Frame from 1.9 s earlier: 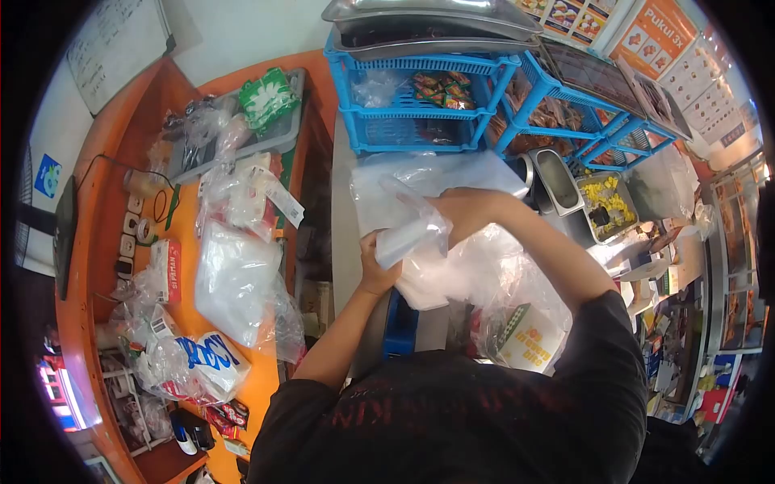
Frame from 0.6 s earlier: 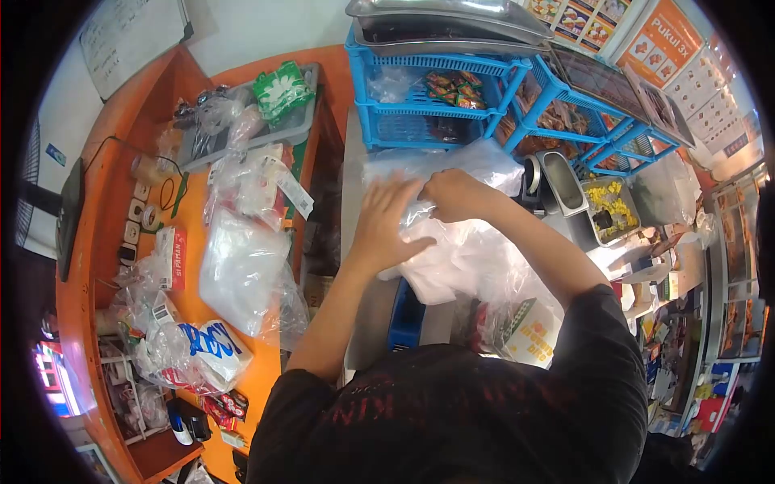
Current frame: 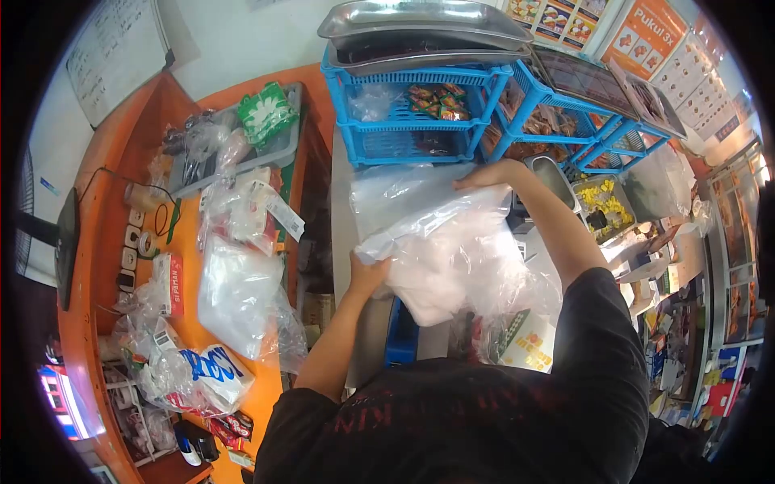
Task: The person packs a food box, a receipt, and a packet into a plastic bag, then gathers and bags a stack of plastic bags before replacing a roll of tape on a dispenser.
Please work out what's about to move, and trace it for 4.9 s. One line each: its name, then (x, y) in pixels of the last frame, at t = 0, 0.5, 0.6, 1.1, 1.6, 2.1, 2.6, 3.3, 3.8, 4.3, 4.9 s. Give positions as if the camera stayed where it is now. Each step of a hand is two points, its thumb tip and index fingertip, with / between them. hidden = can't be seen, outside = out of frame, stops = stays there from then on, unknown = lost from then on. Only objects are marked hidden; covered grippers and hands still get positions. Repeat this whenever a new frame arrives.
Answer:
stack of clear plastic bags: (438, 240) (425, 227) (421, 227) (420, 227) (422, 234) (421, 233) (420, 227) (423, 227) (406, 230) (383, 272) hidden
wrapped pack of white plastic bags: (240, 294) (240, 294) (240, 294) (240, 294) (240, 294) (240, 294) (240, 294) (240, 294) (239, 287) (235, 294) (423, 213)
left hand: (392, 252)/(386, 240) (373, 211)/(368, 202) (377, 211)/(372, 197) (372, 207)/(367, 189) (372, 242)/(370, 231) (374, 235)/(368, 219) (370, 213)/(373, 207) (378, 219)/(364, 199) (238, 301)/(210, 327) (215, 318)/(212, 309) (345, 189)/(349, 177)
right hand: (453, 191)/(461, 184) (468, 181)/(474, 173) (466, 192)/(478, 172) (471, 167)/(466, 171) (471, 211)/(475, 197) (471, 218)/(472, 203) (471, 185)/(466, 189) (485, 185)/(487, 172) (472, 203)/(468, 194) (451, 316)/(440, 294) (614, 340)/(613, 326)

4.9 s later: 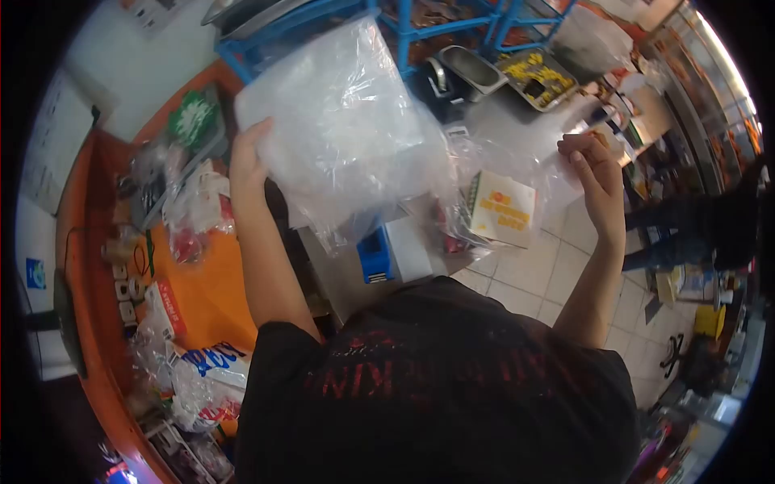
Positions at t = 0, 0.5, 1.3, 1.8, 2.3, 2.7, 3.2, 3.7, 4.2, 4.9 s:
wrapped pack of white plastic bags: (341, 125) (357, 153) (489, 117) stops
clear carrier bag with food boxes: (499, 206) (499, 206) (499, 206) (521, 208) (627, 199) (634, 163) (593, 158) (609, 157) (609, 157) (578, 160)
long printed receipt: hidden (468, 146) (468, 146) (468, 146) (468, 146) (468, 146) (468, 146) (483, 86) (691, 151) (588, 148)
left hand: (260, 128)/(264, 121) (367, 180)/(362, 173) (451, 177)/(441, 170) (423, 233)/(419, 226) (623, 119)/(603, 122) (608, 54)/(583, 64) (480, 93)/(465, 112) (464, 82)/(469, 70) (592, 149)/(586, 96) (580, 183)/(573, 118)
right hand: (574, 156)/(567, 145) (569, 194)/(567, 181) (532, 163)/(532, 169) (616, 192)/(612, 197) (685, 186)/(684, 128) (646, 127)/(643, 125) (625, 116)/(622, 114) (663, 137)/(682, 124) (673, 139)/(670, 131) (586, 168)/(587, 167)

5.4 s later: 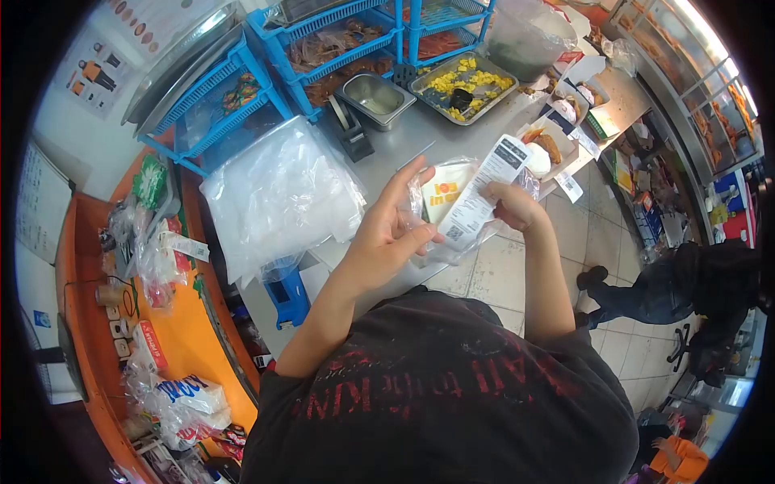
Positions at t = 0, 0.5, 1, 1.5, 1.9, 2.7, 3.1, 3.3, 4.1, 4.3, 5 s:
clear carrier bag with food boxes: (448, 197) (438, 202) (440, 208) (428, 207) (434, 198) (437, 195) (449, 195) (433, 177) (385, 191) (385, 189) (399, 190)
long printed receipt: (483, 194) (433, 174) (423, 189) (402, 218) (390, 235) (448, 146) (515, 113) (547, 102) (352, 268) (333, 266) (402, 199)
left hand: (429, 230)/(419, 162) (389, 207)/(378, 138) (405, 233)/(400, 161) (383, 219)/(370, 156) (367, 181)/(349, 129) (347, 183)/(339, 138) (350, 159)/(338, 114) (336, 152)/(321, 87) (292, 201)/(291, 155) (334, 277)/(329, 236) (365, 194)/(331, 125)
right hand: (484, 186)/(476, 178) (442, 189)/(444, 183) (433, 211)/(457, 179) (433, 234)/(418, 191) (440, 231)/(420, 209) (453, 162)/(457, 134) (502, 145)/(515, 140) (522, 90)/(525, 82) (376, 262)/(369, 267) (357, 254)/(350, 255) (442, 170)/(435, 165)

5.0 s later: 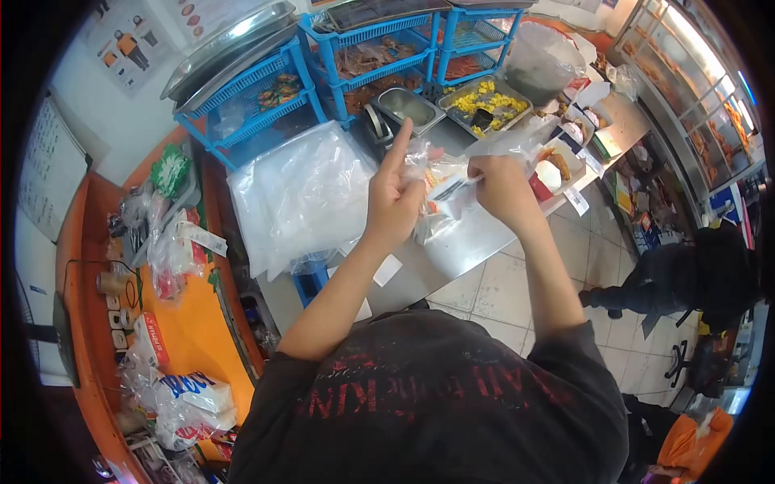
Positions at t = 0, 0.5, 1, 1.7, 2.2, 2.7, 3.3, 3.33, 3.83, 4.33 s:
clear carrier bag with food boxes: (454, 184) (431, 192) (429, 197) (429, 197) (429, 197) (429, 197) (429, 197) (429, 197) hidden hidden
blue tape dispenser: (310, 278) (310, 278) (310, 292) (212, 350) stops
black tape dispenser core: hidden hidden hidden outside outside outside outside outside hidden (117, 477)
left hand: (427, 184)/(401, 122) (354, 186)/(343, 151) (333, 322)/(305, 302) (227, 360)/(213, 363) (251, 378)/(249, 377) outside outside outside unknown
right hand: (484, 172)/(478, 168) (471, 163)/(462, 144) (370, 277)/(377, 263) (371, 258)/(379, 239) (284, 342)/(288, 340) (191, 372)/(200, 383) (162, 369)/(164, 367) (157, 361)/(159, 358) (120, 324)/(120, 322) (110, 299)/(107, 297)

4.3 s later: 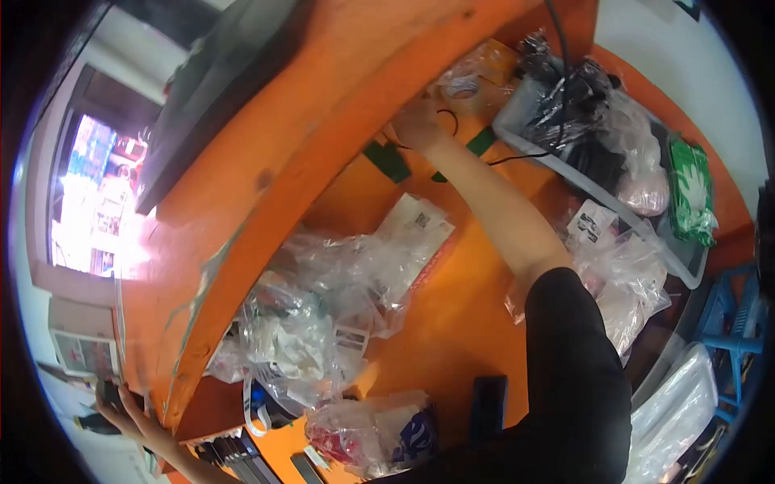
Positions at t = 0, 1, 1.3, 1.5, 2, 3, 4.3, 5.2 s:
black tape dispenser core: (115, 397) (120, 405) (123, 400) (124, 397) (123, 381) hidden (415, 364) (415, 364)
clear tape roll: (262, 370) (262, 370) (288, 375) (310, 378) (387, 384) (422, 483) (286, 461) (267, 453)
clear tape roll: hidden hidden hidden hidden (467, 229) (471, 371) outside outside
crumpled clear plastic wrapper: (466, 75) (477, 101) (454, 106) (449, 111) (418, 157) (471, 359) (383, 452) (274, 306)
left hand: (128, 392)/(109, 382) (120, 396)/(100, 388) (118, 396)/(103, 388) (118, 393)/(103, 385) (120, 394)/(103, 388) (469, 356)/(448, 332) (257, 481)/(260, 480) (230, 472)/(243, 476)
right hand: (402, 98)/(399, 90) (434, 99)/(440, 94) (454, 66)/(445, 68) (454, 69)/(445, 65) (397, 119)/(379, 113) (465, 335)/(420, 300) (349, 437)/(346, 440) (274, 312)/(268, 290)

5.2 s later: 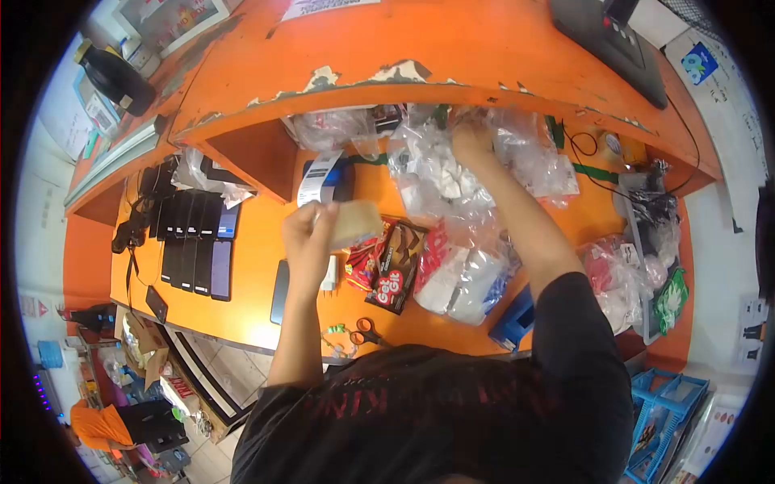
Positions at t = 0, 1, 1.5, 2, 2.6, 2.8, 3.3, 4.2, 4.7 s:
black tape dispenser core: (518, 241) (518, 241) (518, 241) (518, 241) (518, 241) (511, 238) (600, 381) outside hidden
clear tape roll: (354, 223) (572, 231) (428, 191) (429, 141) (433, 149) (444, 141) (530, 399) outside outside
clear tape roll: (356, 232) (582, 236) (596, 265) (618, 204) (629, 151) (629, 151) hidden hidden hidden
left hand: (332, 206)/(335, 223) (560, 246)/(561, 243) (394, 171)/(390, 170) (429, 108)/(403, 113) (431, 107)/(423, 73) (430, 104)/(428, 88) (488, 405)/(499, 395) outside outside
right hand: (460, 130)/(465, 115) (571, 250)/(569, 244) (595, 285)/(593, 261) (614, 142)/(622, 133) (568, 200)/(562, 197) (501, 256)/(500, 227) (609, 399)/(628, 372) outside outside

